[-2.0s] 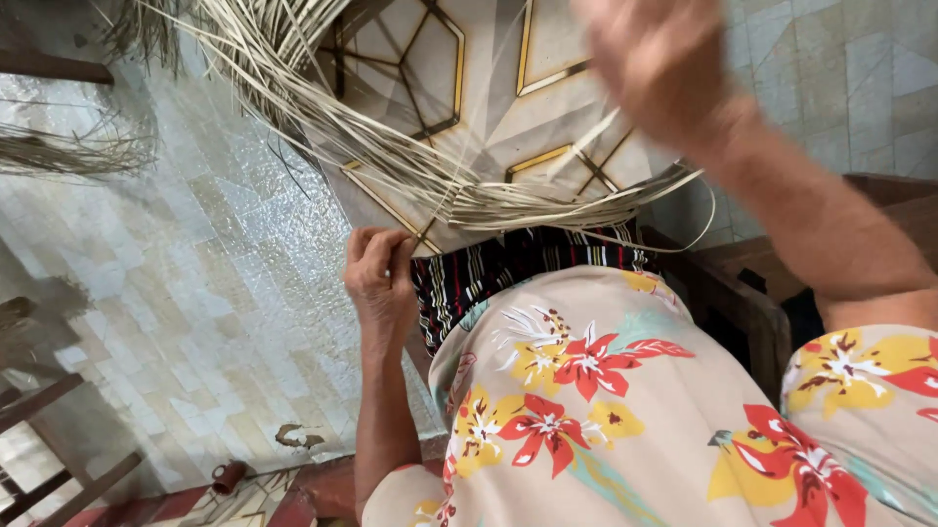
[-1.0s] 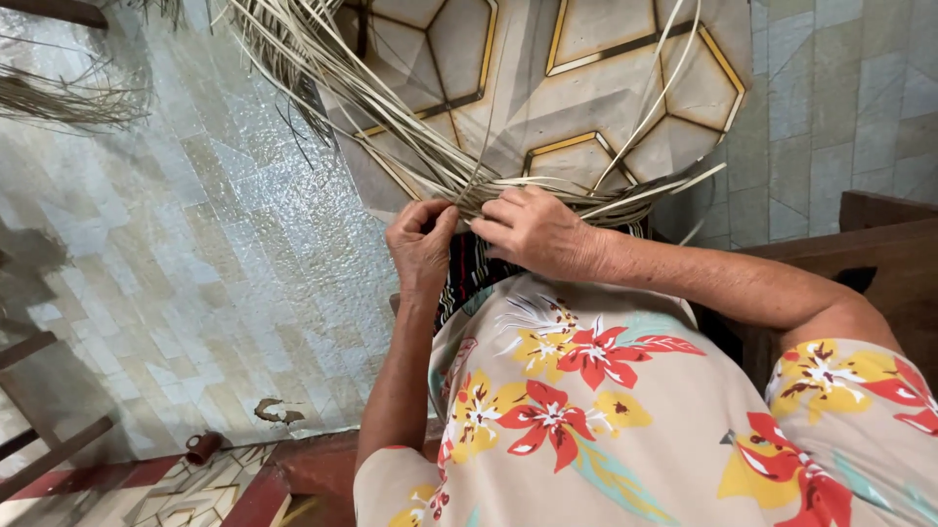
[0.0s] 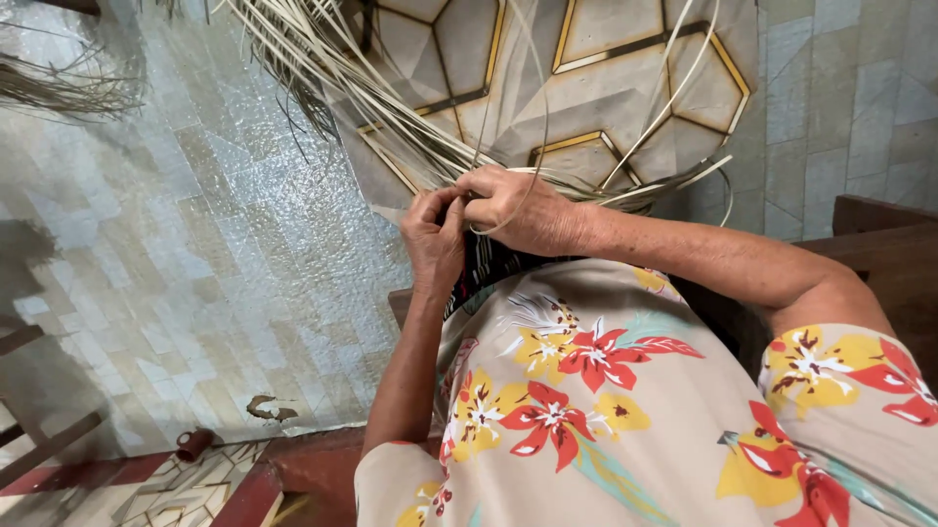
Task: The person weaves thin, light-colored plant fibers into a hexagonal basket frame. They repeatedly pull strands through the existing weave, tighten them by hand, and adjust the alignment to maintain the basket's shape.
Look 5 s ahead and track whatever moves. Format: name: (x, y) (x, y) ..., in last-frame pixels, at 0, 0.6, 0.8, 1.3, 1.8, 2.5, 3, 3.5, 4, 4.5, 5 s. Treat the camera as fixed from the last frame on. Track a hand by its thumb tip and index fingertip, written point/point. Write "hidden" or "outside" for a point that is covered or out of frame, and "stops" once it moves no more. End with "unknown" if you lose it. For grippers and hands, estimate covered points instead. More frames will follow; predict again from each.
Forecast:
partly woven bundle of pale plant fibers: (469, 179) (479, 177) (475, 176) (476, 177) (476, 173) (491, 175) (488, 169) (479, 170) (492, 180) (491, 176) (481, 161)
left hand: (459, 196)/(464, 192) (468, 192)/(470, 190) (465, 187)/(472, 188) (478, 194)/(476, 200) (467, 186)/(477, 189) (482, 183)/(486, 194) (484, 188)/(477, 184) (477, 185)/(476, 195) (475, 180)/(477, 189) (483, 182)/(485, 192) (483, 178)/(472, 207)
right hand: (464, 214)/(475, 219) (489, 202)/(512, 199) (487, 200)/(503, 197) (470, 192)/(449, 191) (482, 204)/(480, 196) (507, 201)/(525, 200) (487, 186)/(485, 195) (478, 197)/(481, 180) (506, 206)/(519, 204) (503, 200)/(520, 196) (488, 185)/(478, 196)

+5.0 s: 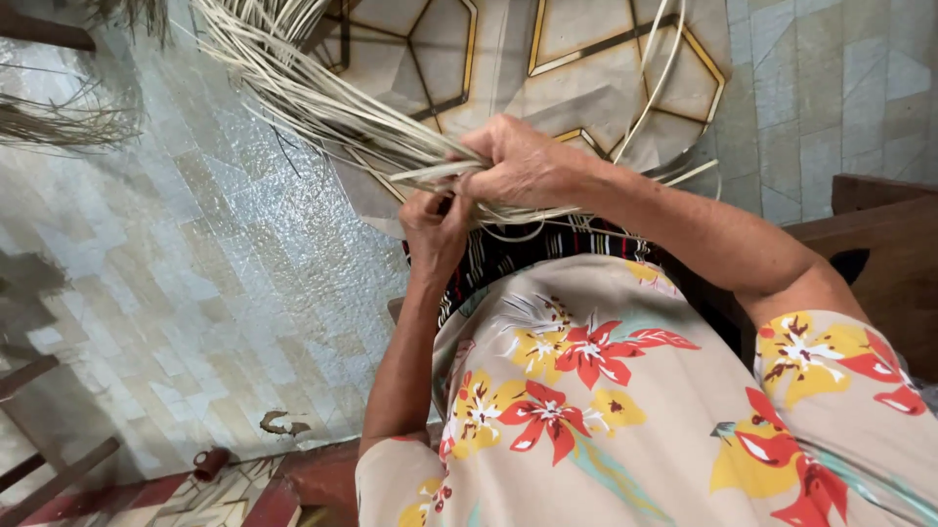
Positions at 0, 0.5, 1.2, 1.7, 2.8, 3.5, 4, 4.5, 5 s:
partly woven bundle of pale plant fibers: (457, 170) (465, 179) (475, 178) (469, 186) (480, 188) (460, 180) stops
left hand: (461, 186)/(453, 215) (456, 177)/(458, 207) (451, 169)/(452, 174) (243, 100)/(234, 105) (434, 178)/(438, 188) (364, 209)/(390, 210) (365, 200)/(395, 203) (356, 197)/(386, 200) (356, 198)/(387, 202)
right hand: (464, 193)/(455, 204) (485, 218)/(496, 207) (512, 210)/(495, 200) (505, 192)/(500, 196) (613, 191)/(620, 187) (529, 23)/(511, 19) outside outside outside

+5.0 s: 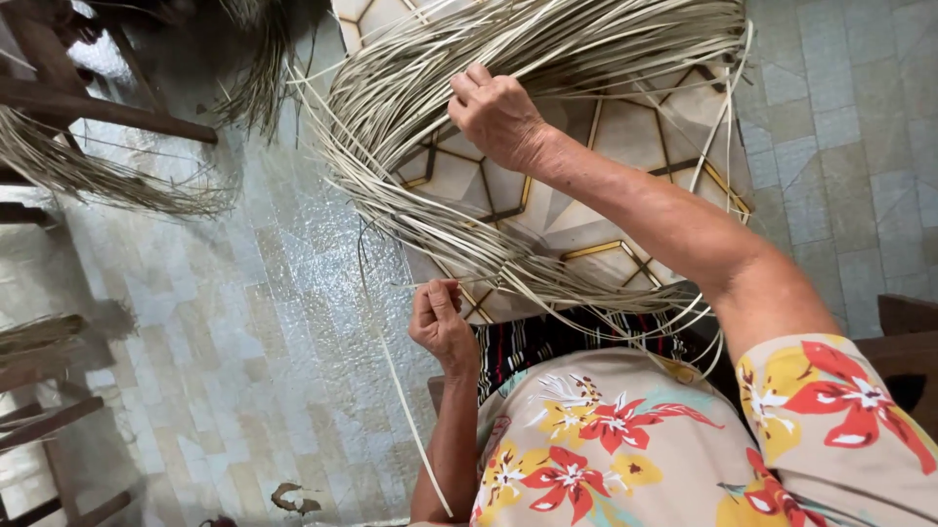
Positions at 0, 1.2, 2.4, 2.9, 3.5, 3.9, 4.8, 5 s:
thin pale fiber strand: (466, 100) (561, 283) (558, 224) (524, 219) (529, 216) (527, 219) (556, 200) hidden
left hand: (432, 285)/(456, 290) (355, 202)/(359, 210) (474, 300)/(472, 305) (493, 278)/(489, 274) (488, 285)/(491, 282) (495, 280)/(495, 278) stops
right hand: (474, 98)/(474, 115) (772, 361)/(760, 355) (540, 266)/(551, 260) (520, 308)/(520, 305) (488, 286)/(489, 277) (500, 292)/(507, 295) (508, 279)/(502, 282) (490, 281)/(482, 280)

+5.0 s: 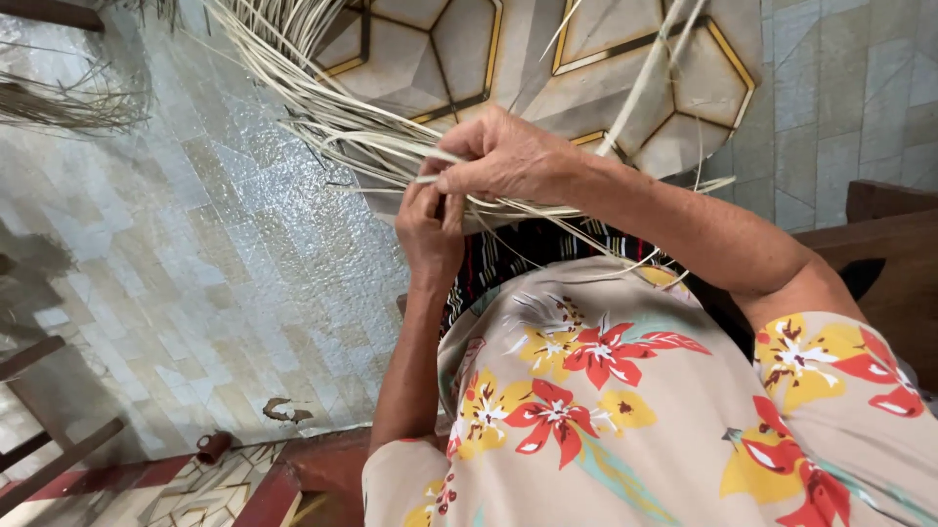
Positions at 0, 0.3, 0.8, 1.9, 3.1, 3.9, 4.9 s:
partly woven bundle of pale plant fibers: (457, 176) (451, 175) (457, 176) (458, 176) (483, 188) (499, 187) (480, 188)
left hand: (454, 188)/(451, 191) (455, 187)/(458, 192) (461, 188)/(462, 193) (465, 181)/(463, 192) (271, 105)/(271, 124) (469, 171)/(466, 191) (429, 206)/(432, 212)
right hand: (446, 192)/(435, 190) (457, 184)/(456, 178) (452, 209)/(460, 197) (471, 191)/(480, 188) (519, 210)/(521, 210) (644, 145)/(659, 155) outside

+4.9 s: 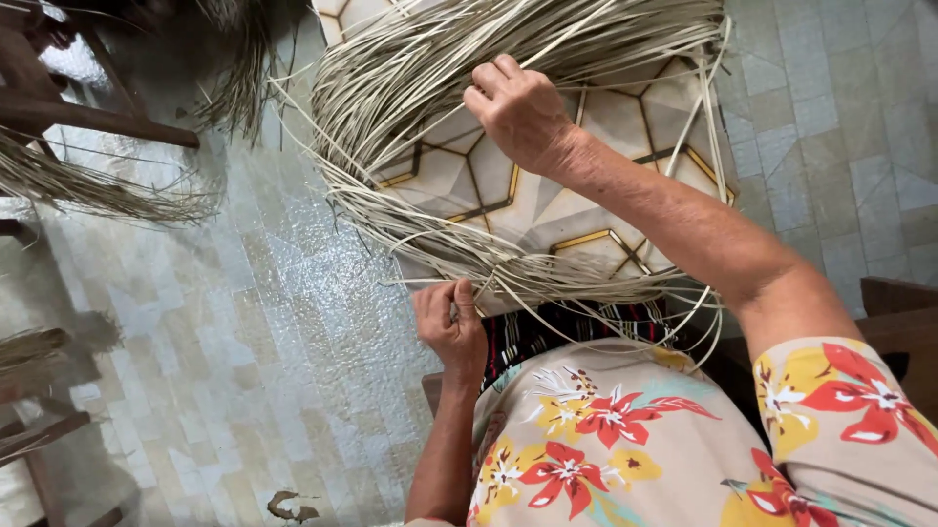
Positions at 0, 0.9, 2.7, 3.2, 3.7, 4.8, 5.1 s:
thin pale fiber strand: hidden (462, 140) (573, 251) (498, 266) (514, 235) (484, 274) hidden
left hand: (464, 284)/(466, 289) (523, 287)/(529, 294) (289, 214)/(250, 233) (494, 270)/(492, 269) (474, 295)/(477, 300) (482, 278)/(483, 281) (481, 280)/(483, 280)
right hand: (492, 88)/(487, 100) (493, 123)/(492, 125) (793, 276)/(804, 277) (513, 261)/(530, 269) (587, 138)/(603, 152) (493, 284)/(482, 276) (483, 279)/(481, 271)

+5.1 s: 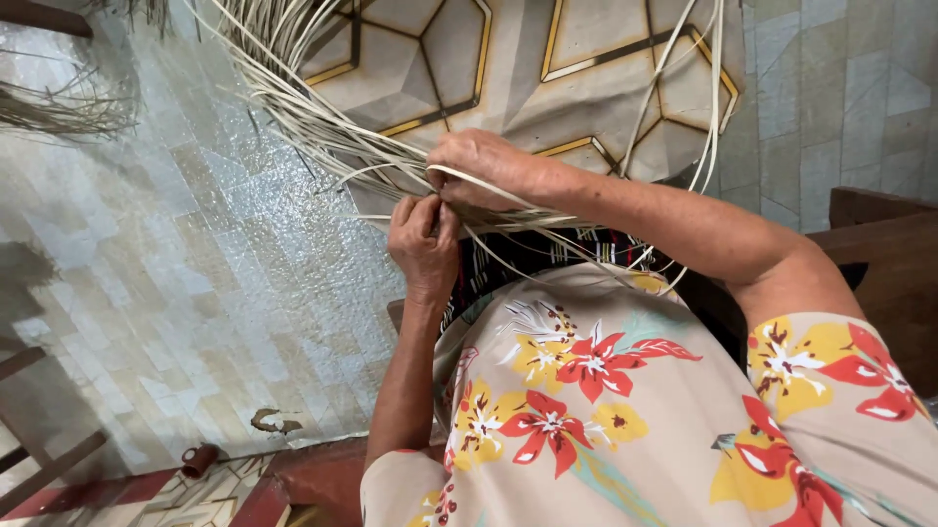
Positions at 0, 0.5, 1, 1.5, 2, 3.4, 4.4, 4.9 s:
partly woven bundle of pale plant fibers: (457, 190) (459, 194) (459, 192) (469, 194) (480, 191) (473, 199) (483, 211) (484, 249)
left hand: (443, 199)/(445, 199) (448, 198)/(442, 204) (455, 200)/(453, 199) (463, 202)/(458, 216) (465, 200)/(463, 204) (457, 191)/(456, 221) (455, 196)/(450, 221) (407, 219)/(459, 189)
right hand: (446, 196)/(443, 187) (437, 192)/(441, 190) (464, 206)/(471, 207) (393, 125)/(418, 134) (471, 238)/(462, 206) (482, 189)/(490, 180) (513, 255)/(506, 170) (524, 236)/(523, 232)

